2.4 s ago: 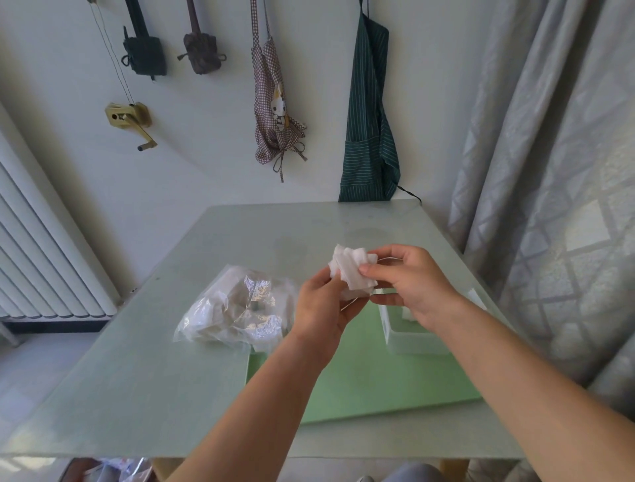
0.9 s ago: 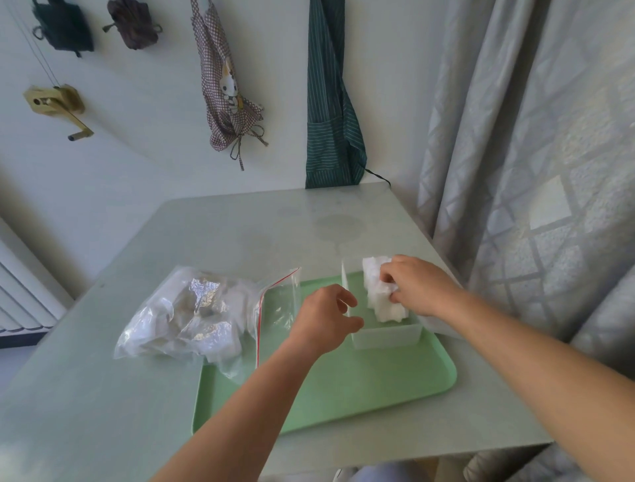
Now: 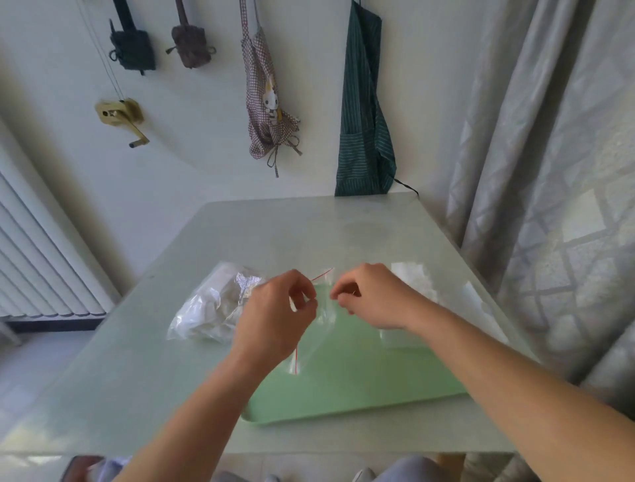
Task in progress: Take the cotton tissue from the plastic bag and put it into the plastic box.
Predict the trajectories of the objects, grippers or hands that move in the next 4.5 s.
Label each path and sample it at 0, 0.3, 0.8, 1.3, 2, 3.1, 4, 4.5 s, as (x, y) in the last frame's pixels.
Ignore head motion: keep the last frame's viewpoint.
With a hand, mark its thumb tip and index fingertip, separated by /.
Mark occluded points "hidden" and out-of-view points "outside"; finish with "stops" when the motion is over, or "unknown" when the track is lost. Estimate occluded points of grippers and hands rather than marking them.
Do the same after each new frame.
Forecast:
clear zip plastic bag: (230, 306) (251, 310) (237, 310) (237, 310) (242, 309) (236, 307) stops
white cotton tissue bunch: hidden hidden hidden (247, 322) (266, 312) (333, 281) (352, 288) (408, 272)
left hand: (312, 302)/(312, 297) (228, 325)/(231, 321) (219, 336)/(227, 328) (222, 332)/(229, 329) (225, 330)/(232, 327) (312, 265)/(327, 263) (352, 291)/(348, 267) (373, 290)/(379, 285)
right hand: (342, 295)/(332, 300) (286, 325)/(278, 319) (253, 322)/(252, 329) (247, 328)/(244, 329) (276, 319)/(269, 315) (344, 280)/(356, 274) (344, 289)/(350, 255) (414, 277)/(413, 259)

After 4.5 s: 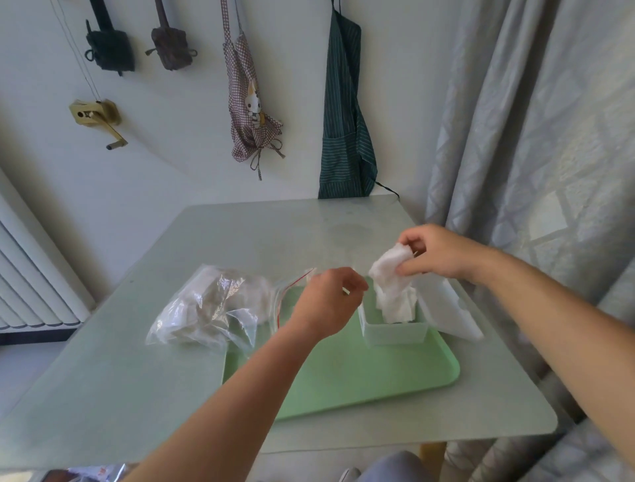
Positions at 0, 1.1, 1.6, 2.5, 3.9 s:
clear zip plastic bag: (223, 310) (223, 310) (223, 310) (236, 308) (213, 308)
white cotton tissue bunch: (391, 270) (402, 307) (404, 314) (404, 314) hidden
white cotton tissue bunch: hidden hidden hidden (255, 301) (300, 287)
left hand: (358, 289)/(364, 284) (385, 307)/(374, 296) (307, 301)/(297, 289) (205, 315)/(215, 316) (291, 293)/(279, 283)
right hand: (397, 276)/(396, 258) (409, 313)/(403, 294) (351, 289)/(349, 289) (253, 318)/(258, 307) (299, 293)/(302, 280)

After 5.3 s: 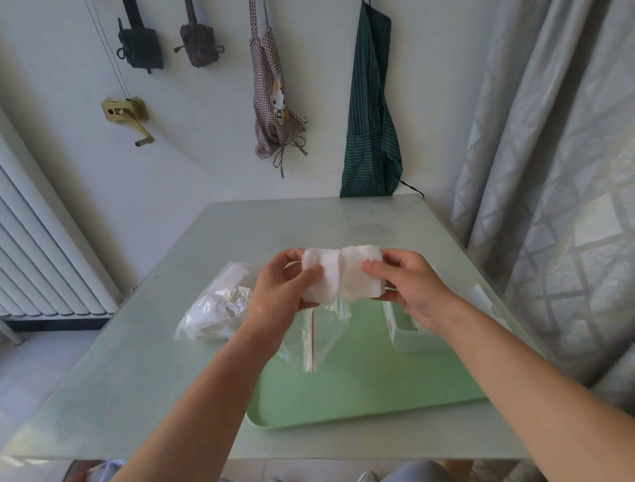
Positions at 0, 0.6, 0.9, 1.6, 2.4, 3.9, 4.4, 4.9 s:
white cotton tissue bunch: (342, 273) (380, 272) (396, 273) (425, 281) (426, 289) (405, 270) (409, 273) (443, 279)
left hand: (321, 269)/(314, 262) (383, 269)/(365, 254) (398, 266)/(379, 255) (422, 269)/(404, 265) (426, 294)/(417, 275) (408, 274)/(413, 265) (399, 257)/(414, 260) (437, 272)/(426, 262)
right hand: (362, 265)/(359, 264) (390, 268)/(381, 261) (406, 265)/(405, 264) (426, 283)/(414, 266) (433, 251)/(425, 264) (411, 267)/(419, 248) (413, 275)/(423, 242) (453, 284)/(441, 267)

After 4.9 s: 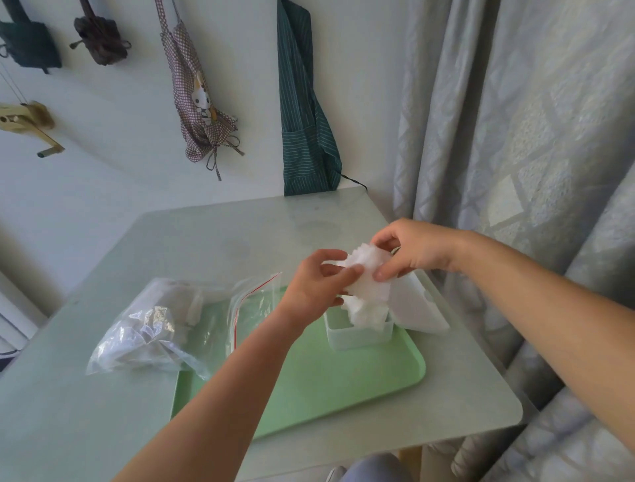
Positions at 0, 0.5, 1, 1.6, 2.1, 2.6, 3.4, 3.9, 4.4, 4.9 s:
clear zip plastic bag: (179, 328) (179, 328) (179, 328) (179, 328) (179, 328) (179, 328) (194, 331) (184, 332) stops
white cotton tissue bunch: (367, 273) (384, 279) (375, 291) (370, 317) (372, 320) stops
left hand: (359, 268)/(350, 259) (377, 322)/(366, 259) (358, 296)/(356, 254) (362, 289)/(356, 252) (367, 296)/(352, 250) (315, 288)/(318, 268) (128, 317)/(133, 319) (121, 344)/(126, 306) (131, 351)/(137, 308) (126, 343)/(130, 312)
right hand: (376, 278)/(365, 262) (396, 284)/(376, 272) (382, 296)/(374, 282) (377, 314)/(366, 304) (382, 319)/(373, 299) (338, 290)/(321, 295) (204, 329)/(193, 327) (178, 306)/(170, 306) (165, 308)/(169, 308) (167, 318)/(171, 312)

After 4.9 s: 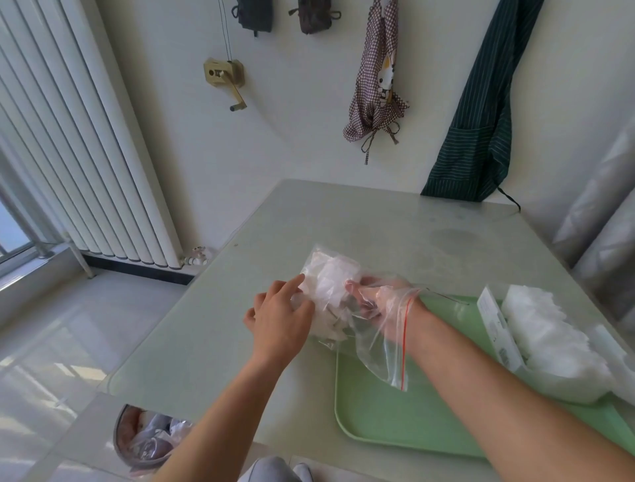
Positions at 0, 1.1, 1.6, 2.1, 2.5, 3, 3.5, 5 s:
clear zip plastic bag: (349, 308) (356, 310) (330, 300) stops
white cotton tissue bunch: (337, 283) (408, 326) (553, 304) (555, 307) (553, 314) (576, 307) (595, 316) (602, 309)
left hand: (302, 300)/(305, 272) (301, 286)/(302, 263) (550, 318)/(505, 267) (526, 327)/(499, 292) (540, 315)/(527, 310) (573, 303)/(530, 293) (573, 290)/(585, 304) (593, 299)/(590, 292)
right hand: (353, 292)/(353, 287) (409, 324)/(405, 319) (550, 305)/(526, 286) (573, 285)/(568, 286) (549, 290)/(544, 291) (582, 279)/(571, 289) (590, 317)/(592, 293) (591, 310)/(583, 300)

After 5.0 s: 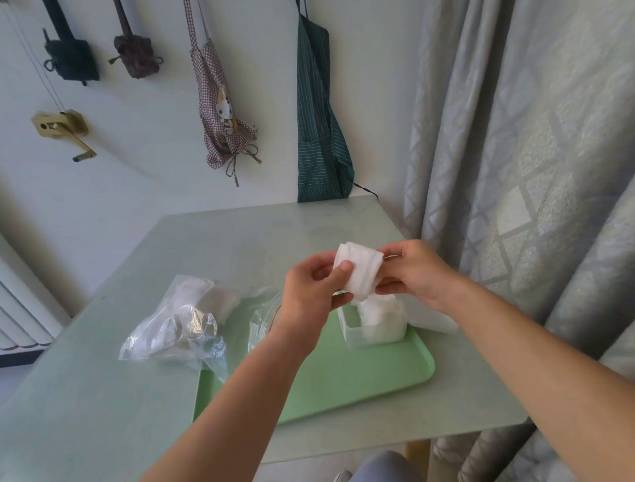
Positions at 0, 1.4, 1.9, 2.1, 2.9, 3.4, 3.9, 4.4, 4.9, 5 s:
clear zip plastic bag: (198, 325) (198, 325) (198, 325) (198, 325) (198, 325) (198, 325) (198, 325) (231, 326) (226, 330) (224, 331)
white cotton tissue bunch: (357, 268) (404, 288) (402, 288) (387, 287) (389, 318) stops
left hand: (348, 263)/(351, 258) (388, 322)/(374, 258) (388, 315)/(377, 254) (377, 309)/(371, 256) (377, 306)/(368, 254) (362, 281)/(360, 256) (241, 323)/(240, 316) (145, 320)/(147, 307) (149, 358)/(147, 336) (146, 364)/(146, 339)
right hand: (366, 270)/(364, 264) (407, 287)/(395, 281) (404, 287)/(393, 282) (392, 291)/(389, 281) (387, 307)/(387, 308) (372, 281)/(356, 286) (283, 317)/(261, 321) (233, 327)/(223, 320) (194, 331)/(185, 326) (197, 323)/(180, 328)

